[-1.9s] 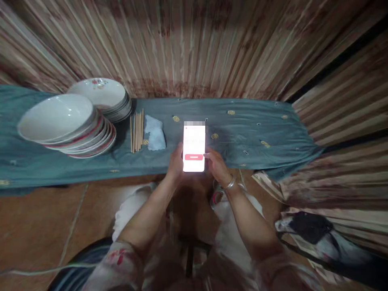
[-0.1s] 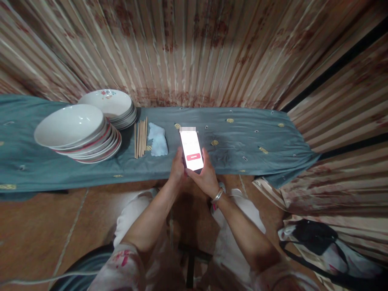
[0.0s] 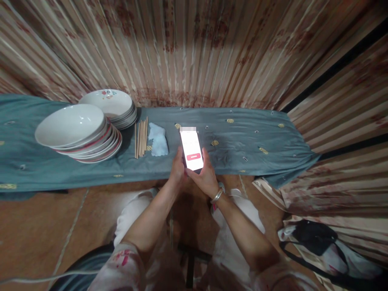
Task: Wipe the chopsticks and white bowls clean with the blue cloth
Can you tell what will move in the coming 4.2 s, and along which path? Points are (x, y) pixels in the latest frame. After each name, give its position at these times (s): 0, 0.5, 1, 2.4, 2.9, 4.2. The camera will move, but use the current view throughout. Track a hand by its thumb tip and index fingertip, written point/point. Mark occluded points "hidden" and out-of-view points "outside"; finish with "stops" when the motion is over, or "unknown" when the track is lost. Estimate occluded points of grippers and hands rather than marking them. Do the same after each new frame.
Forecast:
left hand: (181, 147)/(191, 146) (178, 146)/(188, 143) (175, 144)/(185, 141) (175, 143)/(185, 143) (174, 143)/(184, 141) (181, 146)/(191, 145)
right hand: (185, 169)/(203, 148) (181, 168)/(199, 146) (180, 170)/(198, 148) (182, 171)/(201, 149) (193, 162)/(203, 146) (185, 166)/(203, 147)

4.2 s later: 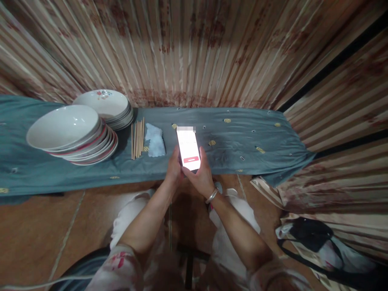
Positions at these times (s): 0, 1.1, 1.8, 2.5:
smartphone: (189, 150) (211, 146) (276, 143) hidden
left hand: (177, 147)/(188, 145) (195, 149)/(200, 150) (194, 150)/(197, 149) (190, 149)/(191, 149)
right hand: (181, 167)/(200, 147) (199, 163)/(216, 144) (266, 152)/(288, 146) unknown

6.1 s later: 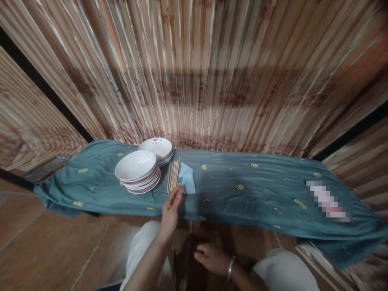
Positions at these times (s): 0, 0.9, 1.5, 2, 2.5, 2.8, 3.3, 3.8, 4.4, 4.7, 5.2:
light blue cloth: (187, 179) (187, 179) (187, 179) (187, 178) (188, 178) (199, 181) (210, 182) (210, 183) (206, 178) stops
wooden chopstick: hidden hidden hidden hidden hidden hidden (182, 170) (200, 166) (207, 169) (206, 167) (210, 170)
left hand: (181, 193)/(181, 186) (177, 180)/(179, 176) (177, 180)/(179, 177) (177, 180)/(177, 178) (177, 181)/(177, 179) (177, 182)/(177, 180) (179, 182)/(178, 183) (193, 178)/(191, 179) (210, 185)/(208, 184) (207, 183)/(206, 184) (208, 184)/(207, 189)
right hand: (196, 255)/(198, 265) (196, 194)/(193, 198) (193, 189)/(190, 187) (193, 185)/(191, 182) (193, 184)/(190, 183) (209, 178)/(208, 179) (219, 173)/(221, 182) (215, 175)/(220, 184) (213, 172)/(213, 178) (209, 177)/(208, 176) (210, 177)/(210, 177)

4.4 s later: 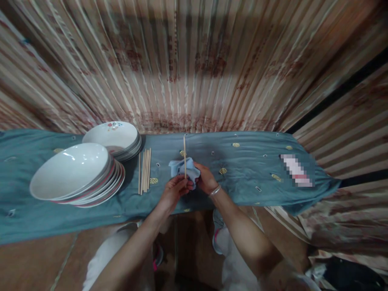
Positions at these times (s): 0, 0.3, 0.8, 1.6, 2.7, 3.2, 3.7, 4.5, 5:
light blue cloth: (185, 170) (182, 171) (182, 171) (203, 161) (193, 172) (210, 159) (205, 164) (196, 169) (213, 158)
wooden chopstick: (185, 159) (183, 157) (188, 160) (200, 175) (197, 159) (203, 170) (203, 165) (200, 160) (205, 169)
left hand: (190, 179)/(187, 178) (186, 178)/(185, 177) (188, 179)/(187, 183) (197, 188)/(196, 194) (192, 183)/(187, 185) (197, 187)/(195, 191) (196, 185)/(195, 189) (193, 183)/(189, 185) (195, 186)/(193, 191)
right hand: (192, 162)/(192, 168) (188, 170)/(187, 169) (189, 169)/(189, 170) (210, 152)/(210, 156) (194, 164)/(194, 168) (216, 149)/(217, 155) (209, 154)/(208, 160) (199, 160)/(198, 165) (219, 149)/(219, 154)

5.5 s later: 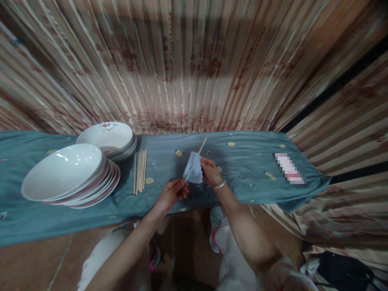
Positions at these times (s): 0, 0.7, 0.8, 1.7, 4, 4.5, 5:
light blue cloth: (200, 166) (187, 178) (186, 183) (184, 201) hidden hidden (207, 179)
wooden chopstick: (196, 159) (184, 156) (178, 159) (163, 162) (231, 167) stops
left hand: (189, 181)/(188, 185) (177, 172)/(175, 174) (176, 169)/(175, 169) (167, 163)/(166, 163) (232, 168)/(233, 168) (189, 170)/(192, 171) (147, 177)/(144, 178)

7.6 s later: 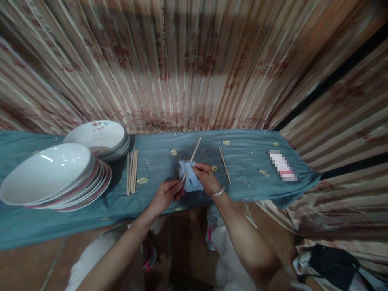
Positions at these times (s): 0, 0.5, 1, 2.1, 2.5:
light blue cloth: (190, 176) (203, 165) (197, 172) (202, 165) (185, 180)
wooden chopstick: (192, 160) (197, 171) (196, 163) (198, 168) (188, 155)
left hand: (185, 183)/(183, 194) (190, 189)/(189, 198) (189, 184)/(189, 192) (188, 186)/(185, 192) (182, 179)/(181, 184)
right hand: (188, 166)/(187, 168) (209, 153)/(204, 153) (196, 161)/(193, 162) (207, 154)/(202, 156) (182, 171)/(179, 176)

